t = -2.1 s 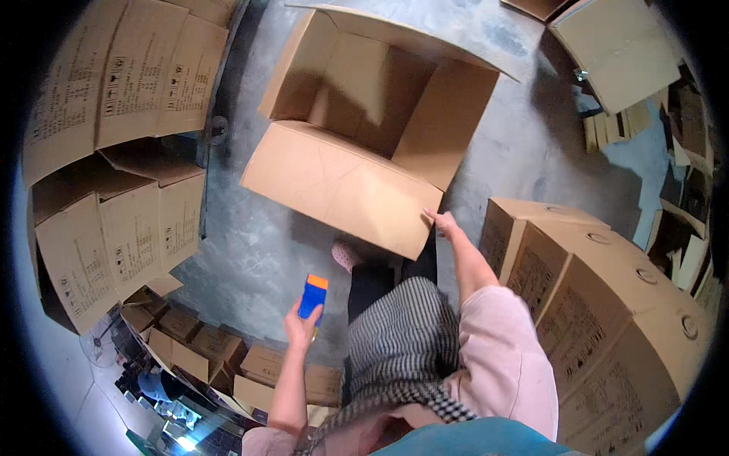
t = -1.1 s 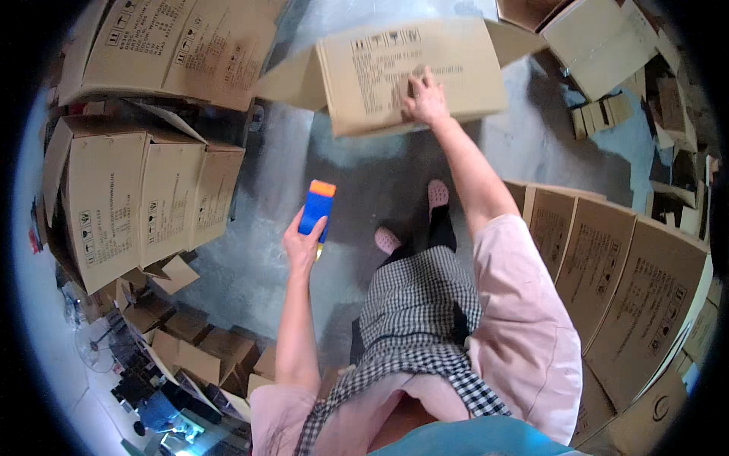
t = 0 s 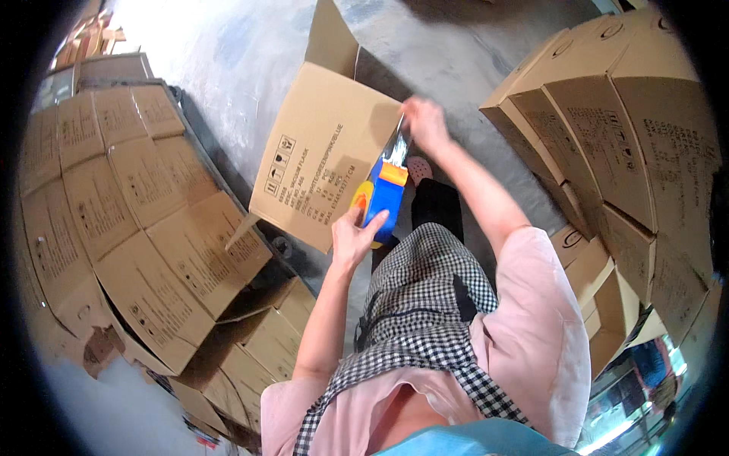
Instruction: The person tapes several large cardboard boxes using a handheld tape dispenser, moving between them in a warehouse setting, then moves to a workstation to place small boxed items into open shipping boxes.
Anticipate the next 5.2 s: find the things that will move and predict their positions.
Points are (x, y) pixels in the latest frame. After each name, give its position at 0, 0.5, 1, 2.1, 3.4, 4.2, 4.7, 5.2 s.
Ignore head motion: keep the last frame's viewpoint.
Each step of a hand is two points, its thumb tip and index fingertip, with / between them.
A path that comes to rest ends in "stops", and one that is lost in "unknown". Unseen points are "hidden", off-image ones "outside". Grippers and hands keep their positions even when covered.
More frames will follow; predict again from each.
blue and orange tape dispenser: (383, 199) (382, 164) (353, 225) (326, 273) (301, 247) (250, 230) (334, 290) (323, 260)
brown vacuum flask carton: (325, 154) (325, 151) (328, 159) (326, 166) (328, 142) (382, 198) (505, 340) (509, 278)
left hand: (380, 215)/(367, 217) (378, 161)/(366, 175) (348, 236)/(341, 237) (329, 276)/(324, 273) (314, 216)/(302, 224) (270, 226)/(270, 213) (331, 297)/(343, 281) (327, 268)/(329, 248)
right hand: (402, 112)/(405, 114) (398, 106)/(405, 98) (371, 97)/(399, 96) (357, 181)/(385, 171) (371, 205)/(343, 202) (461, 323)/(477, 316) (446, 387)/(459, 395) (497, 306)/(493, 312)

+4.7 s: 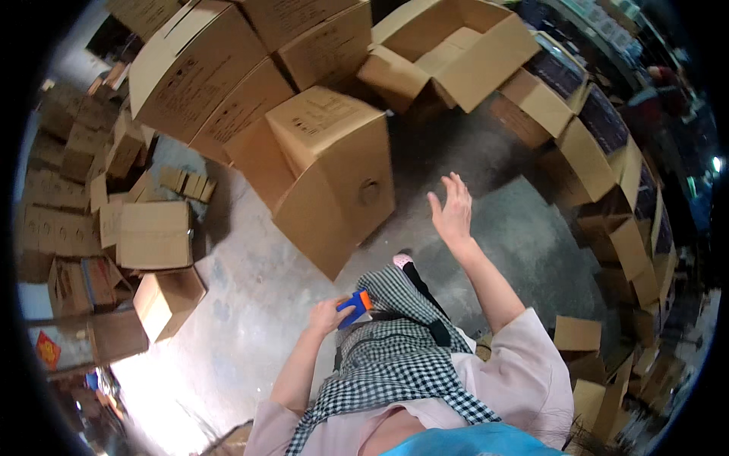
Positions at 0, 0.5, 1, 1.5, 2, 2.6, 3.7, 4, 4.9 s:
blue and orange tape dispenser: (352, 308) (336, 313) (271, 310) (217, 379) (185, 341) (179, 312) (121, 394) (114, 408) (189, 334)
brown vacuum flask carton: (325, 171) (379, 159) (369, 187) (303, 234) stops
carton with red and blue stripes: (155, 235) (155, 235) (155, 235) (155, 235) (155, 235) (165, 256) (112, 395) (93, 393) (146, 408)
left hand: (354, 311)/(348, 300) (338, 310)/(331, 307) (276, 313)/(270, 304) (216, 375)/(215, 375) (183, 338)/(186, 344) (172, 295)/(176, 296) (135, 413)/(136, 414) (114, 403)/(117, 406) (185, 330)/(188, 329)
right hand: (420, 199)/(434, 180) (396, 162)/(417, 160) (486, 178)/(489, 169) (301, 238)/(307, 233) (146, 252)/(143, 244) (135, 228)/(137, 218) (85, 374)/(78, 372) (120, 362)/(113, 357) (152, 278)/(153, 269)

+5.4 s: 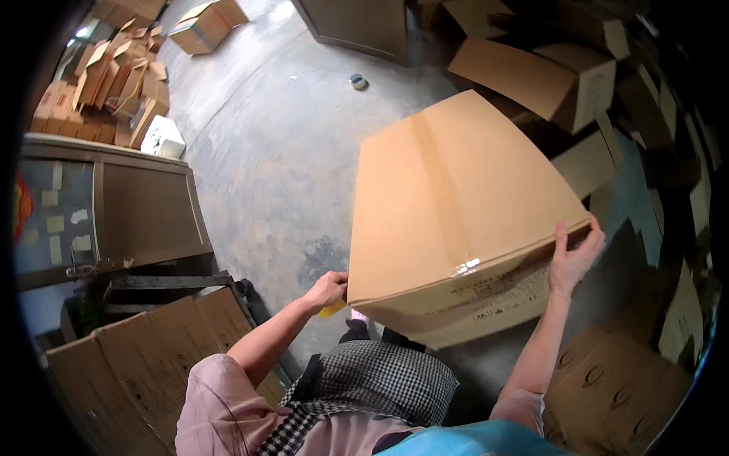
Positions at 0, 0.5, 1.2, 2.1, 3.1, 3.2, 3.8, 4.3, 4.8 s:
blue and orange tape dispenser: (334, 306) (373, 284) (415, 325) (507, 188) (380, 203) (383, 202) (368, 210) (374, 219) (384, 255)
brown vacuum flask carton: (461, 217) (472, 313) (512, 312) (486, 281) (473, 275) (473, 272) (480, 247) (481, 253) (523, 259)
left hand: (352, 283)/(358, 282) (373, 284)/(378, 281) (390, 349)/(398, 311) (508, 182)/(488, 182) (376, 200)/(363, 201) (379, 199)/(365, 200) (366, 213)/(353, 211) (399, 224)/(386, 227) (403, 231)/(399, 229)
right hand: (563, 224)/(588, 218) (484, 280)/(511, 266) (472, 310)/(452, 306) (557, 199)/(556, 204) (556, 183)/(572, 187) (526, 188)/(544, 187) (444, 196)/(458, 188) (555, 180)/(566, 196) (399, 201)/(404, 196)

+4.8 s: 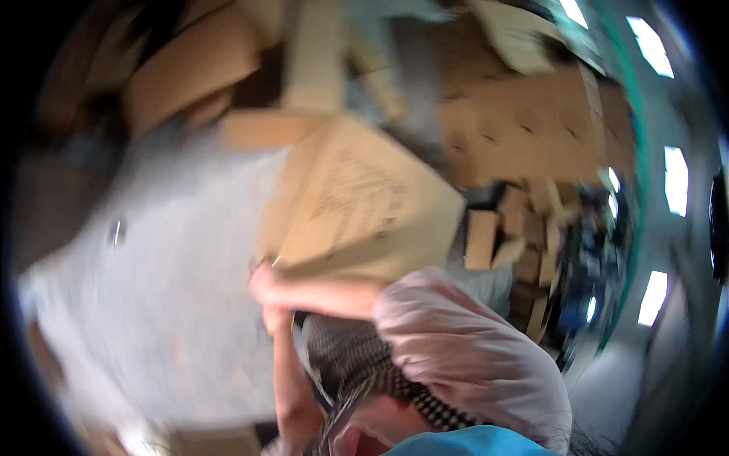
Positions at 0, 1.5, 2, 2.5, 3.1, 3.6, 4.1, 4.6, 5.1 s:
blue and orange tape dispenser: (294, 319) (376, 326) (395, 318) (471, 292) (485, 274) (482, 271) (486, 273) (484, 269) (445, 294)
brown vacuum flask carton: (359, 205) (486, 238) (458, 225) (462, 223) (462, 223) (462, 223) (462, 223) (462, 223) (459, 230)
left hand: (278, 295)/(272, 294) (384, 324)/(370, 320) (400, 321)/(384, 314) (471, 300)/(468, 287) (488, 274)/(480, 275) (486, 271)/(478, 273) (490, 273)/(483, 276) (487, 268)/(481, 271) (449, 296)/(438, 296)
right hand: (258, 303)/(252, 290) (510, 327)/(515, 323) (440, 276)/(451, 269) (484, 282)/(478, 282) (484, 251)/(480, 253) (474, 250)/(471, 254) (485, 251)/(482, 254) (461, 252)/(457, 259) (479, 243)/(473, 251)

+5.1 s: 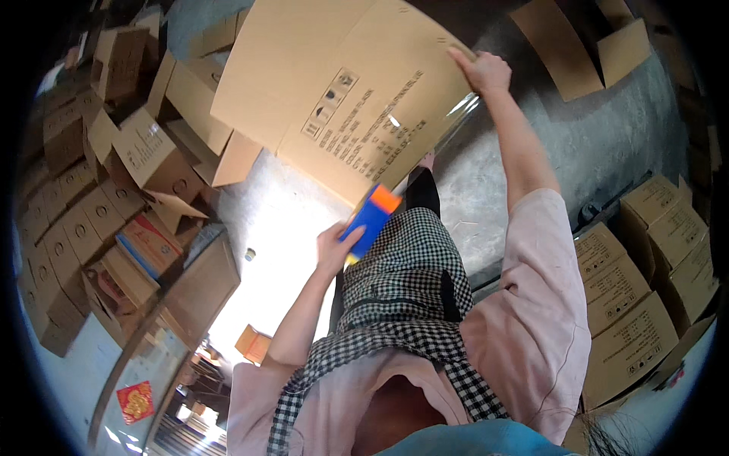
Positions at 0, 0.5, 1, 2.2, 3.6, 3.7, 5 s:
blue and orange tape dispenser: (369, 220) (357, 240) (358, 237) (329, 259) (353, 231) (353, 231) (335, 228)
brown vacuum flask carton: (347, 97) (355, 118) (363, 112) (348, 113) (348, 113) (348, 113) (393, 84)
left hand: (365, 227)/(357, 228) (353, 251)/(348, 249) (354, 244)/(349, 242) (323, 265)/(323, 271) (349, 237)/(343, 237) (349, 237)/(342, 236) (339, 235)/(334, 227)
right hand: (450, 53)/(478, 62) (450, 39)/(483, 31) (473, 43)/(498, 49) (424, 137)/(468, 137) (388, 179)/(394, 176) (388, 179)/(394, 176) (370, 170)/(376, 149)

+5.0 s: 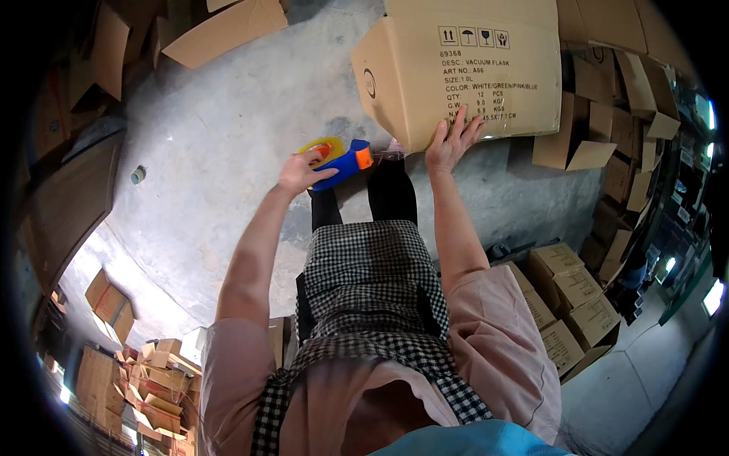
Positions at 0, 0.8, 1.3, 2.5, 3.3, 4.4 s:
blue and orange tape dispenser: (335, 163) (365, 103) (355, 149) (223, 92) (121, 157) (171, 150)
brown vacuum flask carton: (467, 71) (442, 36) (424, 40) (608, 94) stops
brown vacuum flask carton: outside outside outside outside hidden (432, 101)
left hand: (341, 173)/(329, 161) (400, 99)/(362, 87) (385, 131)/(365, 110) (245, 86)/(224, 78) (123, 148)/(121, 156) (176, 156)/(169, 134)
right hand: (441, 123)/(467, 109) (429, 126)/(410, 115) (542, 84)/(548, 93) outside unknown

